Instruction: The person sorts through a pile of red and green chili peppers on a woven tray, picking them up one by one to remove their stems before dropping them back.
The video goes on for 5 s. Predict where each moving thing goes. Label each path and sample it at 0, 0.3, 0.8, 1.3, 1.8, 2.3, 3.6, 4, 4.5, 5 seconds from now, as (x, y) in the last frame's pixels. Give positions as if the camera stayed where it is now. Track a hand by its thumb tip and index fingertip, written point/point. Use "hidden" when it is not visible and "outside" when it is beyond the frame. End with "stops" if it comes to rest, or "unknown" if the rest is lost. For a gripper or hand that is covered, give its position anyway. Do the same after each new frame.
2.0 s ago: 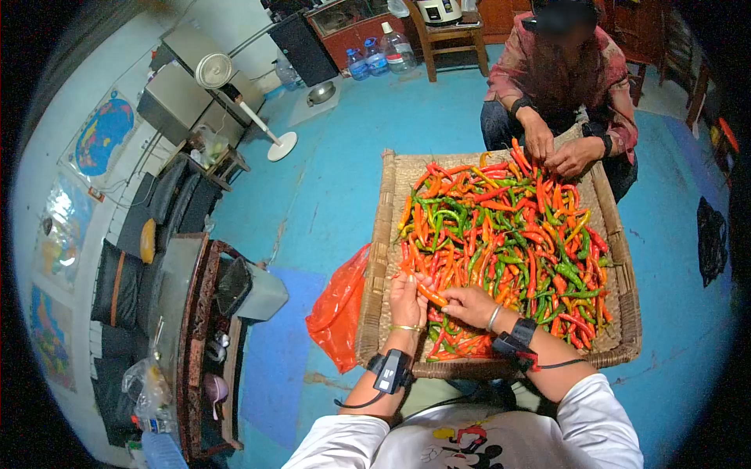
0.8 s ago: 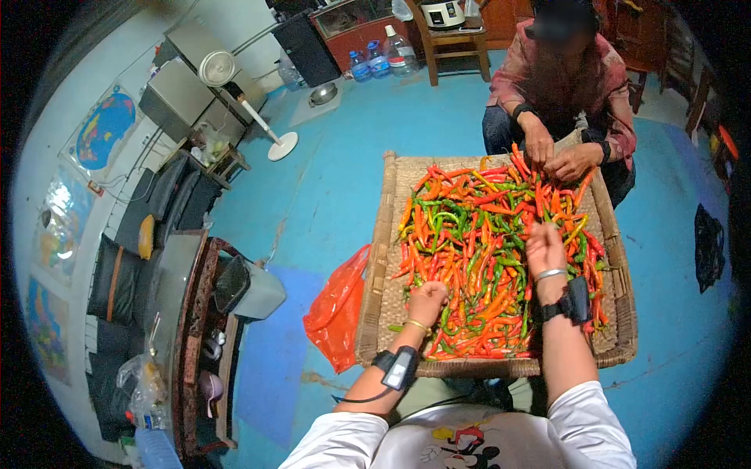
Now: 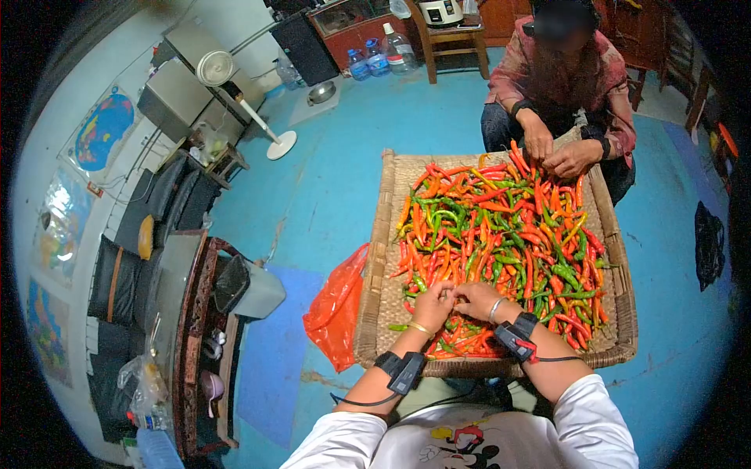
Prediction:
green chili pepper: (449, 307) (446, 311) (447, 307) (497, 235) hidden hidden hidden hidden hidden hidden
left hand: (453, 296)/(450, 285) (447, 289)/(440, 271) (450, 288)/(452, 275) (435, 279)/(439, 280) (458, 304)/(450, 290) (439, 281)/(439, 276) (451, 297)/(449, 289) (448, 292)/(448, 283) (457, 295)/(459, 285) (460, 295)/(460, 285)
right hand: (457, 306)/(457, 295) (450, 301)/(451, 294) (454, 289)/(456, 291) (512, 230)/(505, 231) (467, 292)/(461, 284) (459, 282)/(464, 277) (484, 293)/(475, 284) (473, 279)/(474, 272) (462, 276)/(461, 280) (467, 271)/(467, 281)

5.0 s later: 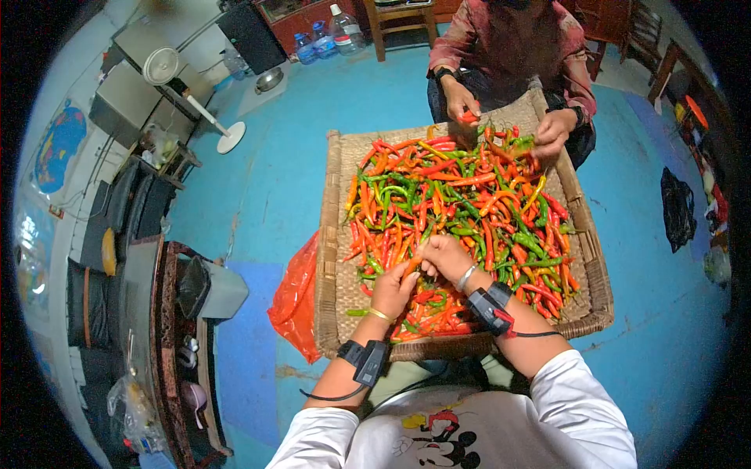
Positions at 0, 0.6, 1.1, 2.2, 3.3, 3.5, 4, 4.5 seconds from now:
large red-orange chili pepper: hidden hidden hidden (543, 247) (543, 247) (543, 248) (542, 249) (535, 264)
left hand: (416, 274)/(415, 263) (431, 300)/(431, 286) (416, 294)/(419, 285) (394, 265)/(397, 265) (438, 315)/(435, 308) (449, 339)/(433, 340) (449, 335)/(433, 338) (441, 339)/(424, 342)
right hand: (420, 247)/(421, 258) (450, 238)/(447, 234) (447, 252)/(446, 245) (407, 268)/(412, 267) (478, 208)/(471, 206) (511, 233)/(510, 227) (550, 273)/(557, 254) (543, 282)/(550, 281)

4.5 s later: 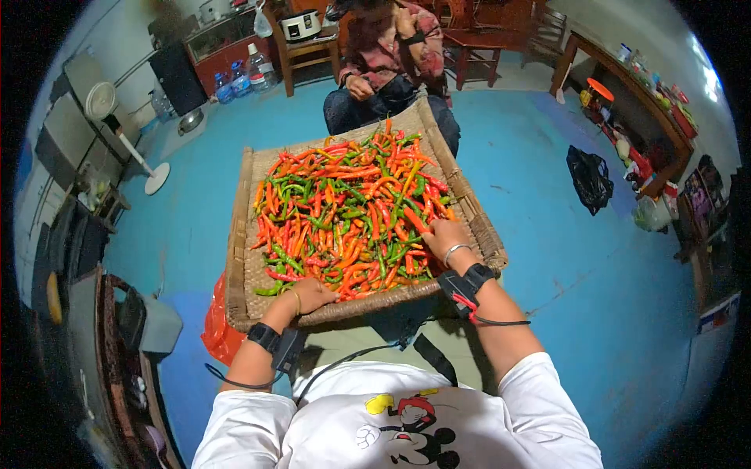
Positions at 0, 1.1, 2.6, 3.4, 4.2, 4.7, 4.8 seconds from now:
large red-orange chili pepper: (417, 222) (389, 263) (346, 239) hidden hidden hidden hidden
orange chili pepper: hidden hidden hidden hidden (340, 233) (325, 224) (319, 197)
left hand: (339, 297)/(327, 305) (347, 296)/(337, 301) (349, 242)/(351, 240) (331, 223)/(335, 222) (333, 224)/(341, 227) (312, 205)/(314, 213) (304, 184)/(308, 193)
right hand: (426, 233)/(434, 233) (394, 272)/(402, 279) (348, 223)/(350, 232) (336, 228)/(334, 227) (343, 238)/(343, 241) (344, 248)/(348, 246) (343, 250)/(348, 248)

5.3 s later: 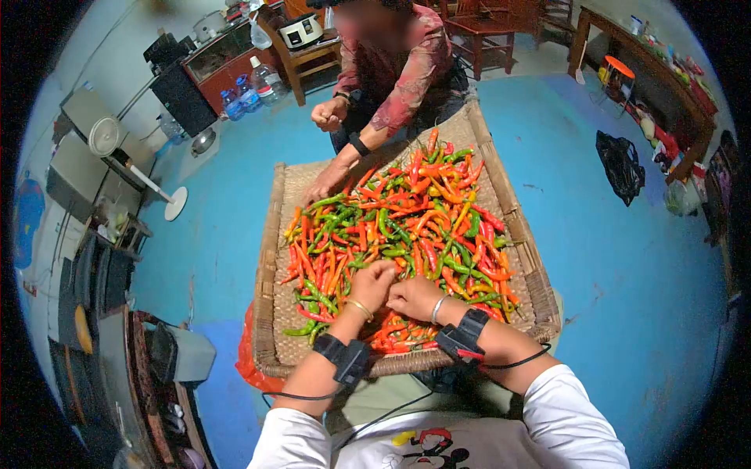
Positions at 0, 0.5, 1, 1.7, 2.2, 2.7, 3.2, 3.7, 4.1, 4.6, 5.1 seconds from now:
red chili pepper: hidden hidden (398, 273) (396, 279) (398, 276) (389, 269) (373, 265) hidden hidden hidden hidden
left hand: (390, 270)/(393, 266) (424, 288)/(423, 274) (407, 277)/(403, 267) (392, 271)/(402, 269) (398, 268)/(398, 269) (384, 259)/(392, 262) (352, 243)/(360, 249) (377, 237)/(381, 246) (442, 283)/(441, 267) (453, 284)/(450, 269) (406, 292)/(405, 283)
right hand: (391, 301)/(396, 299) (411, 265)/(415, 266) (410, 268)/(416, 267) (396, 277)/(396, 263) (397, 290)/(403, 286) (390, 274)/(388, 288) (387, 278)/(383, 290) (400, 265)/(397, 276) (435, 238)/(434, 242) (426, 245)/(427, 245) (424, 246)/(425, 246)

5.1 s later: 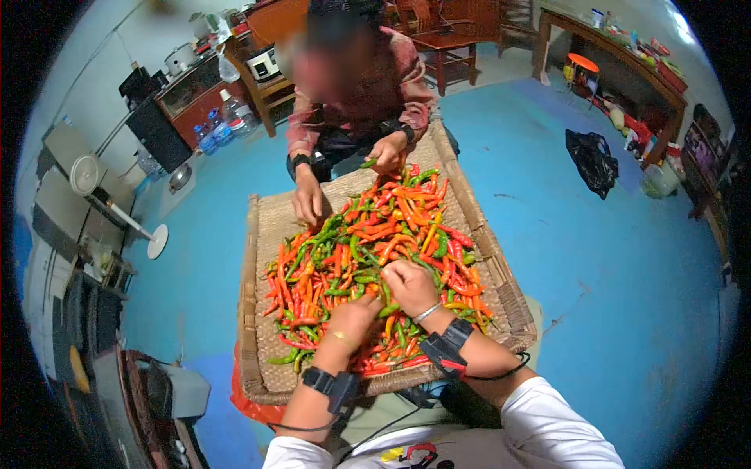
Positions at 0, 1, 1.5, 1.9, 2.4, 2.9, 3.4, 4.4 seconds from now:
green chili pepper: (388, 310) (359, 291) (351, 291) hidden hidden hidden hidden hidden
left hand: (378, 317)/(376, 307) (345, 287)/(354, 287) (336, 280)/(347, 284) (355, 266)/(358, 272) (391, 312)/(379, 308) (353, 279)/(358, 290) (366, 285)/(373, 289) (386, 294)/(376, 279)
right hand: (388, 271)/(389, 272) (371, 293)/(369, 289) (389, 267)/(383, 274) (406, 253)/(399, 259) (397, 261)/(393, 269) (373, 288)/(375, 285) (380, 284)/(375, 283) (390, 280)/(394, 273)

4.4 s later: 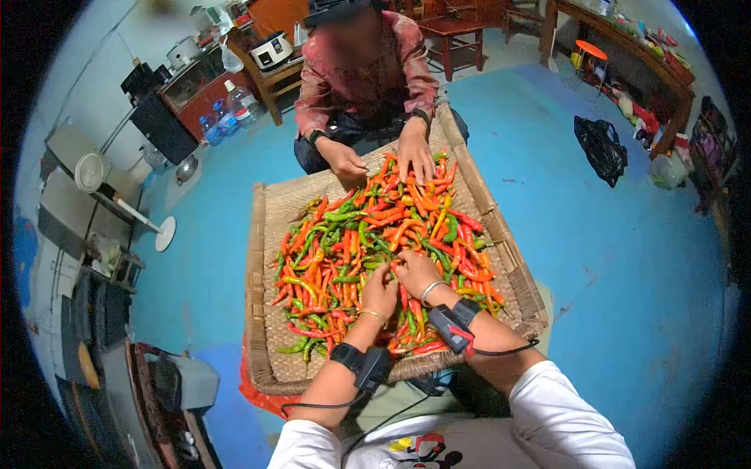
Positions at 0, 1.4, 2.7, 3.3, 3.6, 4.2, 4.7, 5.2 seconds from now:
red chili pepper: hidden (369, 282) (339, 247) hidden hidden hidden hidden hidden
left hand: (395, 280)/(385, 264) (360, 264)/(367, 266) (355, 255)/(357, 263) (408, 301)/(410, 290) (385, 283)/(383, 278) (384, 288)/(381, 295) (391, 280)/(384, 271) (403, 300)/(401, 286)
right hand: (400, 266)/(404, 258) (376, 289)/(379, 288) (395, 254)/(393, 264) (400, 253)/(398, 262) (388, 264)/(383, 269) (394, 258)/(395, 275) (407, 247)/(401, 259) (406, 247)/(403, 256)

